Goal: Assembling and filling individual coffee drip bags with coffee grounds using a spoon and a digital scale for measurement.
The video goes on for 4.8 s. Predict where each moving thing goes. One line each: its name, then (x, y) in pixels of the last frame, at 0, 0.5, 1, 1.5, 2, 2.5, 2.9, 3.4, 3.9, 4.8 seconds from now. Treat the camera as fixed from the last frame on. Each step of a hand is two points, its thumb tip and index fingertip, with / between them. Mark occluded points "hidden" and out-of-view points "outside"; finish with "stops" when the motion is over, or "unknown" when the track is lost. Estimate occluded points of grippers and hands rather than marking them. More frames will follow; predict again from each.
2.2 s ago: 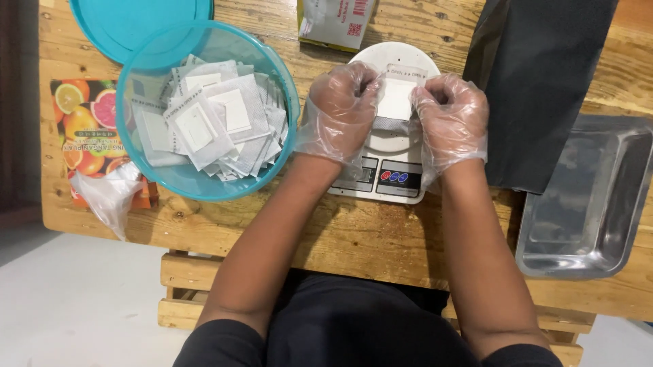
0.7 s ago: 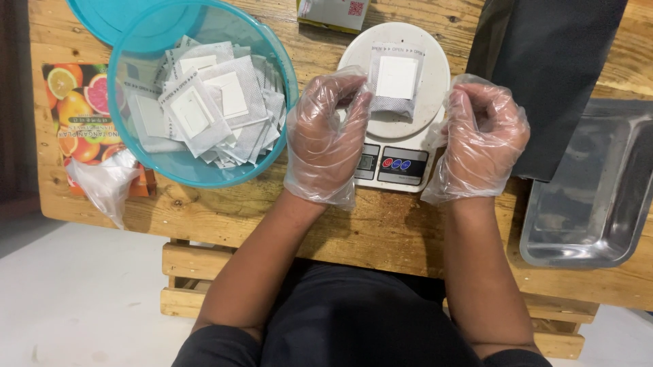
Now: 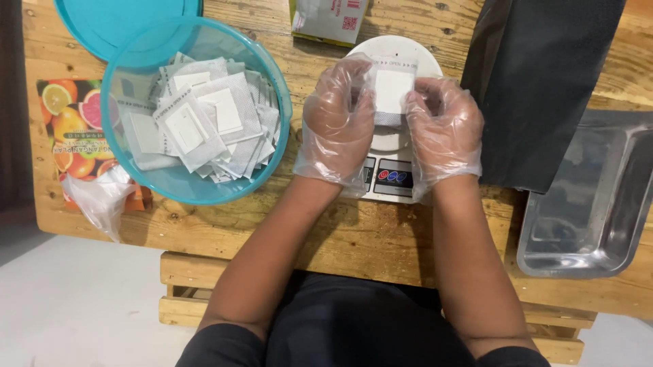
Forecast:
white drip coffee bag: (392, 93) (413, 109) (433, 163) (455, 184) (472, 219) (472, 224) (465, 218) (466, 215) (466, 217) (461, 215)
long metal spoon: hidden hidden hidden hidden hidden hidden (469, 199) (471, 190) (480, 203) (533, 242)
left hand: (365, 90)/(368, 67) (378, 102)/(378, 92) (403, 150)/(405, 153) (439, 175)/(452, 150) (450, 200)/(485, 187) (474, 211)/(477, 192) (463, 209)/(466, 187) (458, 205)/(466, 184) (463, 209)/(467, 184) (454, 207)/(462, 188)
right hand: (413, 96)/(415, 84) (426, 114)/(441, 95) (449, 148)/(455, 149) (472, 171)/(475, 174) (484, 206)/(489, 207) (489, 220)/(490, 217) (483, 198)/(493, 202) (464, 193)/(473, 196) (493, 208)/(494, 216) (543, 245)/(553, 250)

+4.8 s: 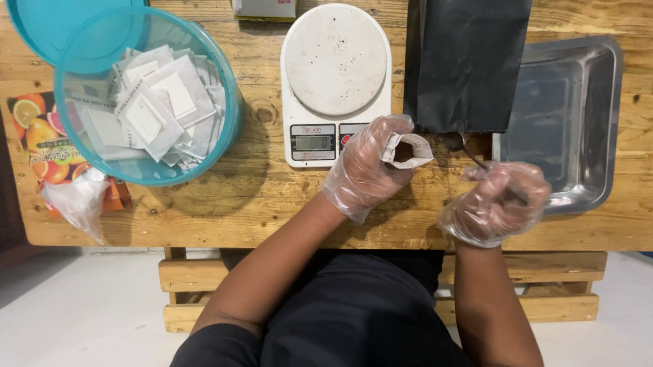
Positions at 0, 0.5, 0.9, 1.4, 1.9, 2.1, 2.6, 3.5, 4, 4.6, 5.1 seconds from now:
white drip coffee bag: (407, 151) (402, 148) (406, 147) (407, 148) (399, 142) (396, 142) (404, 147) (438, 172) (432, 166) (424, 162) (406, 155)
long metal spoon: (486, 169) (529, 200) (449, 180) (461, 166) (492, 151) (501, 148) (523, 160) (516, 159) (461, 146) (505, 176) (508, 210)
left hand: (411, 154)/(409, 129) (404, 150)/(403, 122) (396, 154)/(407, 122) (412, 147)/(412, 123) (396, 145)/(404, 119) (400, 142)/(402, 118) (404, 146)/(407, 124) (440, 184)/(441, 152) (427, 168)/(438, 145) (414, 169)/(424, 141) (400, 158)/(411, 134)
right hand: (498, 172)/(506, 173) (596, 230)/(621, 211) (478, 181)/(469, 205) (481, 154)/(482, 164) (537, 152)/(554, 143) (549, 146)/(551, 139) (587, 160)/(566, 169) (536, 156)/(539, 160) (475, 159)/(468, 161) (553, 194)/(540, 186) (544, 253)/(573, 229)

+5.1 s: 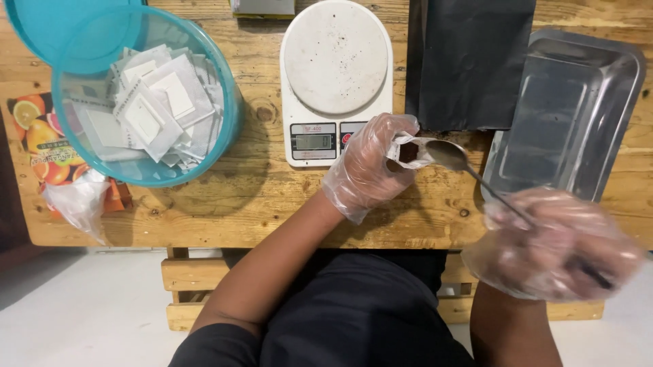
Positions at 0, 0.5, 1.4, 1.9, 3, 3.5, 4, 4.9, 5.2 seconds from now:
white drip coffee bag: (410, 152) (408, 149) (399, 141) (435, 160) (431, 151) (387, 146) (340, 123) (317, 54) (317, 54)
long metal spoon: (515, 209) (432, 172) (531, 174) (505, 162) hidden hidden hidden hidden hidden
left hand: (404, 155)/(415, 131) (396, 155)/(409, 128) (396, 148)/(400, 124) (430, 166)/(435, 138) (424, 155)/(432, 128) (396, 150)/(388, 127) (332, 121)/(327, 123) (303, 65)/(290, 29) (293, 72)/(274, 49)
right hand: (553, 253)/(584, 228) (451, 171)/(444, 186) (594, 181)/(581, 190) (528, 160)/(532, 169) (437, 167)/(427, 163) (393, 149)/(410, 139) (371, 122)/(382, 109) (370, 50)/(367, 39) (385, 67)/(383, 54)

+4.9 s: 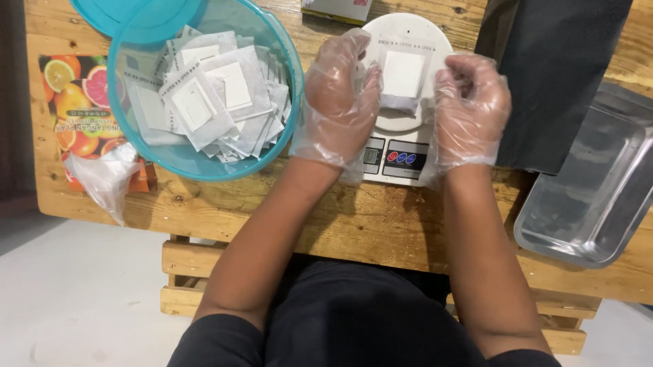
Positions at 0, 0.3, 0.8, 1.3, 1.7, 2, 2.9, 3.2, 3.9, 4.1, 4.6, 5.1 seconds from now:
white drip coffee bag: (402, 75) (402, 75) (402, 75) (402, 75) (415, 78) (417, 87) (463, 165) (491, 189) (496, 203) (499, 202) stops
long metal spoon: hidden hidden hidden hidden hidden hidden hidden hidden (493, 180) (493, 180) (483, 173) (499, 204)
rectangular steel tray: (596, 175) (596, 175) (596, 175) (596, 175) (596, 175) (596, 175) (596, 175) (596, 175) (596, 175) (596, 175) (600, 178) (616, 180)
left hand: (373, 79)/(369, 41) (373, 89)/(365, 65) (365, 98)/(362, 76) (381, 83)/(375, 54) (390, 86)/(387, 58) (392, 87)/(390, 64) (439, 157)/(450, 149) (460, 175)/(467, 179) (469, 189)/(470, 189) (462, 186)/(464, 185) stops
right hand: (442, 76)/(444, 64) (462, 99)/(466, 87) (463, 102)/(465, 93) (434, 90)/(438, 74) (424, 88)/(432, 76) (430, 92)/(436, 87) (477, 158)/(482, 162) (493, 180)/(500, 184) (519, 204)/(514, 193) (516, 192)/(514, 185) (476, 187)/(480, 189) (490, 217)/(494, 222)

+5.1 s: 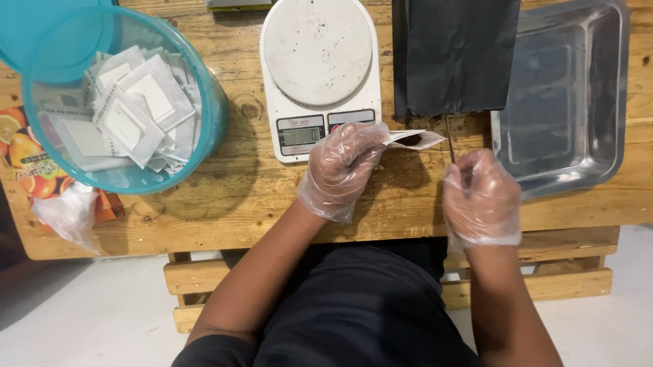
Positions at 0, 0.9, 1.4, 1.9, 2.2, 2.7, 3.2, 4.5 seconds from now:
white drip coffee bag: (413, 140) (390, 123) (392, 132) (392, 125) (392, 132) (387, 132) (385, 128) (393, 134)
long metal spoon: (451, 151) (476, 178) (449, 158) (438, 157) (447, 158) (429, 162) (458, 153) (503, 139)
left hand: (386, 134)/(386, 134) (352, 125)/(355, 116) (367, 127)/(360, 115) (364, 124)/(363, 114) (374, 132)/(365, 116) (355, 125)/(355, 118) (358, 120)/(360, 112) (356, 124)/(359, 119)
right hand: (450, 167)/(455, 171) (508, 205)/(535, 172) (466, 172)/(479, 166) (462, 167)/(453, 159) (458, 156)/(446, 153) (443, 162)/(430, 163) (490, 153)/(474, 149) (529, 133)/(525, 142)

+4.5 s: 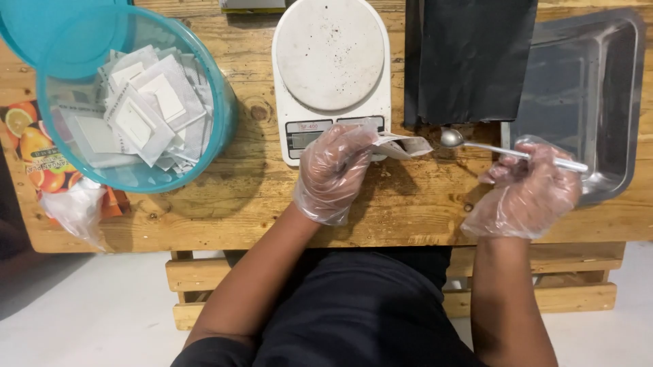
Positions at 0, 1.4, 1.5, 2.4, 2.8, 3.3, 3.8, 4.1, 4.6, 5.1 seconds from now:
white drip coffee bag: (403, 146) (379, 135) (373, 133) (330, 54) (319, 50) (319, 50) (319, 50) (330, 47) (343, 71) (391, 142)
long metal spoon: (512, 153) hidden hidden (397, 147) (397, 147) (397, 147) (397, 147) (397, 147) (397, 147) (433, 145)
left hand: (366, 133)/(369, 129) (359, 126)/(360, 117) (360, 125)/(356, 115) (307, 39)/(310, 42) (293, 37)/(286, 20) (283, 80)/(271, 66) (293, 71)/(281, 51) (305, 62)/(295, 31) (313, 77)/(310, 63) (364, 139)/(367, 141)
right hand: (539, 148)/(534, 157) (393, 133)/(404, 126) (385, 129)/(397, 123) (358, 45)/(361, 49) (370, 41)/(367, 31) (383, 75)/(380, 66) (371, 69)/(370, 55) (356, 59)/(358, 39) (354, 87)/(361, 56) (391, 156)/(413, 132)

